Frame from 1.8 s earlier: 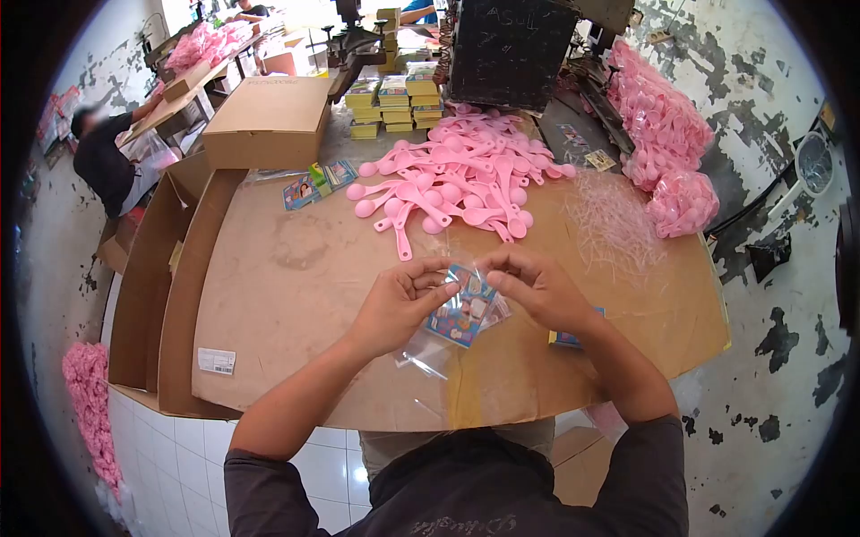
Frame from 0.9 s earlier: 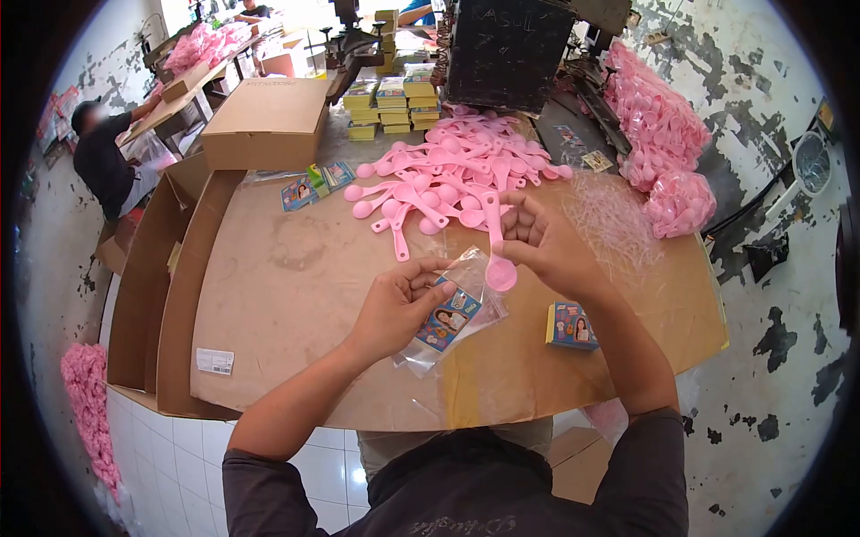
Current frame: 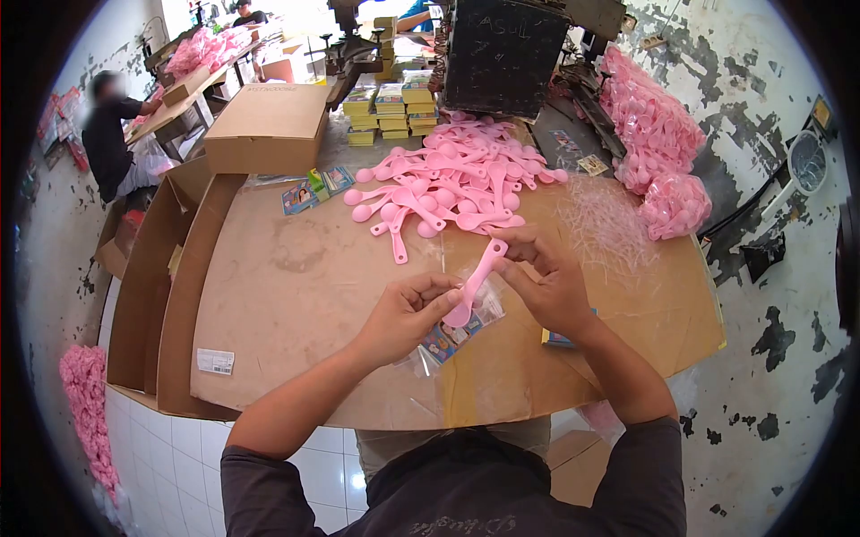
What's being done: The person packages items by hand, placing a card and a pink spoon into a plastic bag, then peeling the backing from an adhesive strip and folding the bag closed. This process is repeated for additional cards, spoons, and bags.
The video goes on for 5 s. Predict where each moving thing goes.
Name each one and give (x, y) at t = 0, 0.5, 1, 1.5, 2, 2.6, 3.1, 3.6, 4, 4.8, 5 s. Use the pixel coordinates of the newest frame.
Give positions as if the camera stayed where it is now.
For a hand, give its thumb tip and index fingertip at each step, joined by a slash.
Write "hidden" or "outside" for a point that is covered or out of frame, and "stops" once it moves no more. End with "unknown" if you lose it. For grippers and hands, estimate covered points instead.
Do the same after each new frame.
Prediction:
clear plastic bag: (447, 336) (444, 343) (458, 305) (447, 339) (450, 344) (456, 315) (467, 316) (470, 311) (473, 314) (464, 296) (466, 285)
blue picture card with yellow back: (450, 334) (449, 349) (462, 319) (447, 347) (449, 351) (456, 319) (467, 322) (470, 313) (473, 318) (464, 297) (466, 286)
pink plastic spoon: (476, 283) (443, 342) (454, 291) hidden hidden (469, 283) (477, 281) (485, 278) (482, 272) (476, 260) (478, 244)
left hand: (457, 293)/(468, 288) (455, 299)/(470, 289) (467, 318)/(471, 272) (453, 298)/(458, 276) (459, 314)/(463, 288) (449, 287)/(461, 274) (452, 287)/(458, 274) (443, 288)/(450, 278) (441, 293)/(453, 284) (436, 273)/(438, 249) (451, 297)/(453, 278)
right hand: (499, 264)/(495, 236) (476, 310)/(468, 308) (478, 288)/(473, 271) (464, 289)/(454, 268) (495, 240)/(496, 233) (593, 233)/(591, 211) (487, 293)/(480, 282) (498, 284)/(488, 280) (506, 287)/(494, 283) (486, 299)/(475, 273) (493, 285)/(480, 257)

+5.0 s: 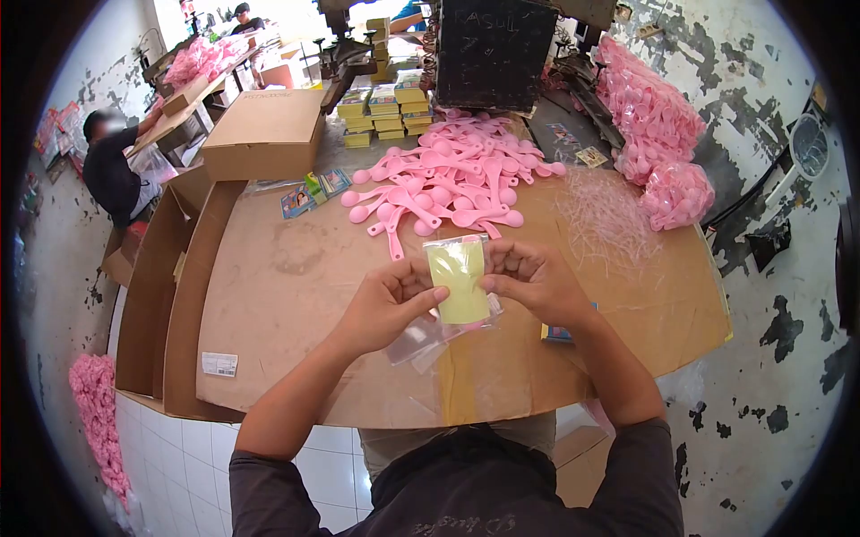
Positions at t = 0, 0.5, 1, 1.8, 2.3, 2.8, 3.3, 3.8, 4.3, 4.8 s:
stack of blue picture cards: (562, 330) (562, 330) (562, 330) (562, 330) (562, 330) (562, 330) (562, 330) (562, 330) (565, 319) (513, 276)
clear plastic bag: hidden (436, 317) (447, 316) (428, 313) (432, 310) (428, 337) (439, 329) (447, 336) (439, 326) (436, 325)
blue picture card with yellow back: hidden (570, 320) (572, 317) (483, 296) (495, 253) (477, 291) (472, 301) (454, 330) (445, 317) (440, 317)
left hand: (444, 295)/(447, 275) (285, 200)/(292, 184) (446, 292)/(438, 281) (430, 280)/(432, 271) (438, 278)/(439, 267) (459, 307)/(462, 277) (457, 305)/(460, 277) (457, 303)/(461, 273) (448, 295)/(450, 268) (446, 292)/(448, 267)
right hand: (486, 281)/(472, 253) (564, 288)/(560, 266) (563, 304)/(562, 294) (494, 302)/(478, 284) (514, 252)/(508, 233) (492, 271)/(492, 253) (494, 285)/(487, 260) (476, 304)/(470, 284) (574, 348)/(566, 297) (525, 299)/(516, 255)

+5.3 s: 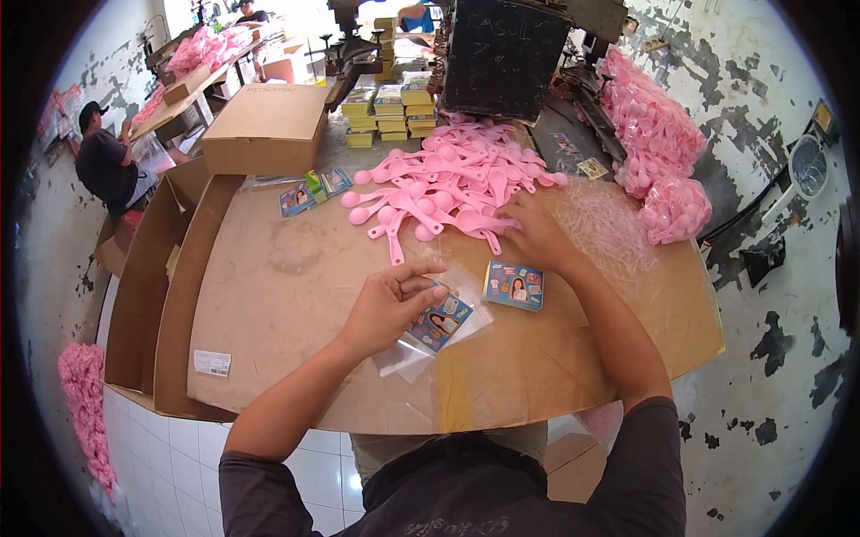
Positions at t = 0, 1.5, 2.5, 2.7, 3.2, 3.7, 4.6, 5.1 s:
clear plastic bag: (433, 328) (450, 302) (452, 332) (452, 338) (446, 324) (448, 327) (464, 315) (465, 316)
blue picture card with yellow back: (439, 320) hidden (452, 339) (452, 343) (446, 332) (448, 331) (464, 317) (465, 317)
pink plastic spoon: (489, 223) hidden (449, 365) hidden hidden hidden (476, 350) (475, 351)
right hand: (508, 230)/(500, 214) (482, 299)/(478, 287) (474, 284)/(471, 269) (466, 295)/(464, 274) (619, 230)/(613, 232) (550, 254)/(548, 233) (488, 284)/(480, 278) (491, 288)/(480, 279)

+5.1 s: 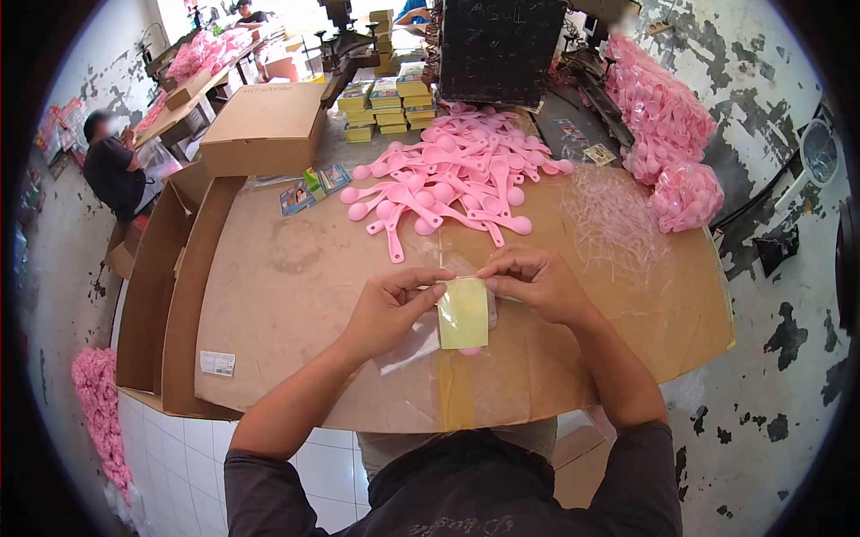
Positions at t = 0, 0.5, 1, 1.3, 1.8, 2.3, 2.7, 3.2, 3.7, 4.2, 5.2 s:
clear plastic bag: (464, 313) (456, 292) (154, 201) hidden hidden hidden hidden hidden hidden hidden hidden
blue picture card with yellow back: (464, 314) (454, 291) (152, 203) hidden hidden hidden hidden hidden hidden hidden hidden
pink plastic spoon: (470, 350) (466, 329) (157, 170) hidden hidden hidden hidden hidden hidden hidden hidden
blue picture card with yellow back: hidden hidden (517, 279) (517, 277) (523, 269) (495, 266) (483, 300) (439, 326) (432, 317) (436, 318) (436, 327)
pink plastic spoon: hidden hidden hidden hidden hidden hidden hidden (495, 218) (489, 213) (484, 244) (462, 265)
left hand: (439, 289)/(451, 277) (439, 280)/(439, 247) (203, 198)/(216, 179) (432, 292)/(422, 267) (424, 287)/(424, 266) (442, 291)/(439, 258) (455, 308)/(453, 265) (453, 312)/(459, 275) (445, 296)/(451, 273) (446, 294)/(451, 268) (445, 292)/(454, 277)
right hand: (490, 284)/(479, 274) (483, 297)/(470, 276) (534, 267)/(532, 239) (531, 281)/(530, 258) (536, 263)/(536, 247) (513, 275)/(507, 254) (508, 288)/(495, 256) (482, 301)/(479, 296) (504, 222)/(490, 203) (497, 236)/(482, 187) (480, 259)/(476, 219)

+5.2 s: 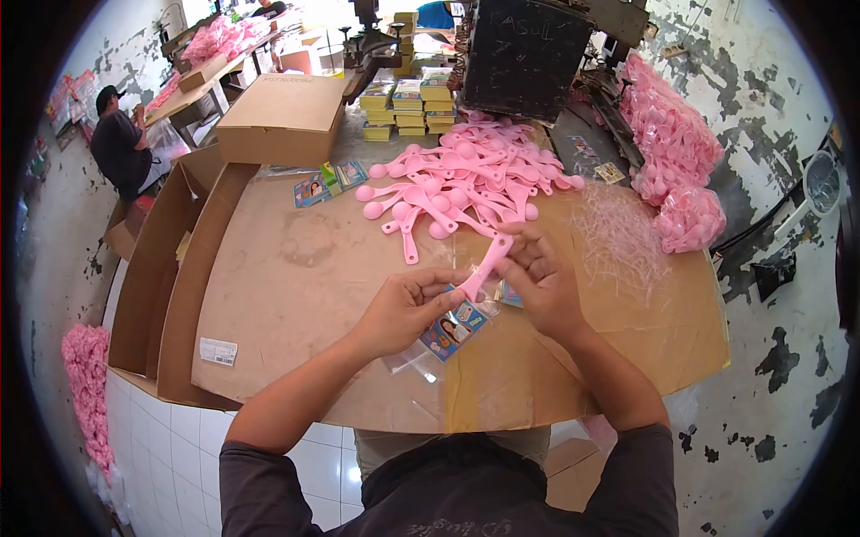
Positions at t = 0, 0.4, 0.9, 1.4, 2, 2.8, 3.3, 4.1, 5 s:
clear plastic bag: (445, 334) (445, 340) (454, 340) (468, 311) (454, 342) (456, 355) (454, 328) (470, 317) (475, 322)
blue picture card with yellow back: (451, 329) (445, 342) (455, 353) (455, 353) (455, 352) (454, 365) (454, 337) (470, 323) (474, 329)
pink plastic spoon: (484, 270) (487, 273) (453, 346) (464, 319) (454, 325) (449, 314) (447, 307) (460, 292) (464, 291)
left hand: (463, 295)/(471, 281) (461, 295)/(472, 279) (457, 301)/(472, 276) (461, 303)/(467, 272) (455, 303)/(457, 274) (459, 311)/(463, 278) (445, 284)/(449, 250) (453, 287)/(461, 276) (459, 301)/(466, 283)
right hand: (500, 265)/(499, 226) (507, 261)/(506, 225) (497, 304)/(489, 303) (486, 291)/(480, 273) (467, 290)/(460, 267) (477, 286)/(474, 267) (655, 226)/(652, 207) (493, 292)/(483, 280) (501, 293)/(491, 283)

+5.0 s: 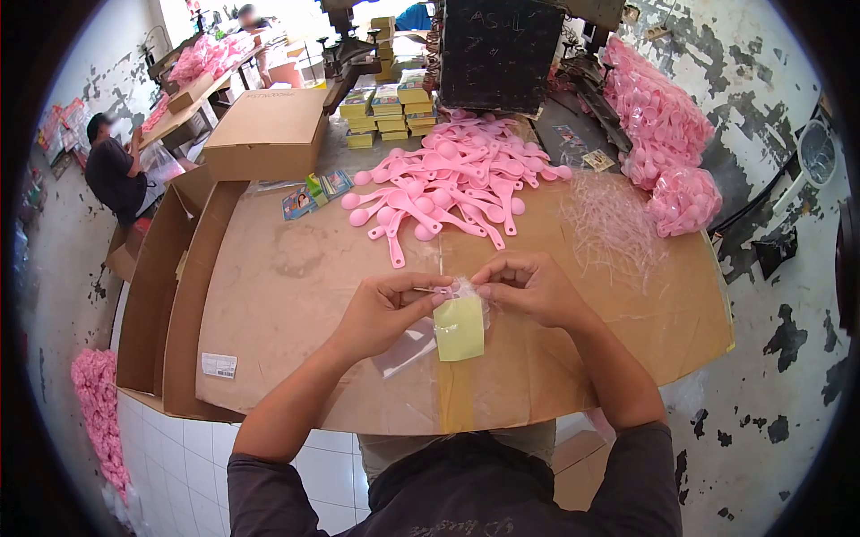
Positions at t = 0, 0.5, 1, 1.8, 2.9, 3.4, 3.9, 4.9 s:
clear plastic bag: (460, 322) (454, 317) (361, 227) hidden hidden hidden hidden hidden
blue picture card with yellow back: (460, 329) (454, 321) (364, 228) hidden hidden hidden hidden hidden
blue picture card with yellow back: hidden hidden hidden (517, 280) (483, 281) (492, 261) (494, 265) (434, 321)
left hand: (442, 301)/(449, 283) (434, 295)/(443, 277) (330, 224)/(340, 218) (438, 308)/(432, 282) (425, 291)/(425, 277) (437, 304)/(442, 291) (446, 322)/(454, 289) (441, 304)/(441, 263)
right hand: (484, 291)/(474, 282) (485, 300)/(472, 281) (507, 275)/(497, 272) (643, 214)/(643, 192) (495, 265)/(491, 254) (510, 252)/(503, 236) (510, 256)/(502, 240) (470, 298)/(464, 288)

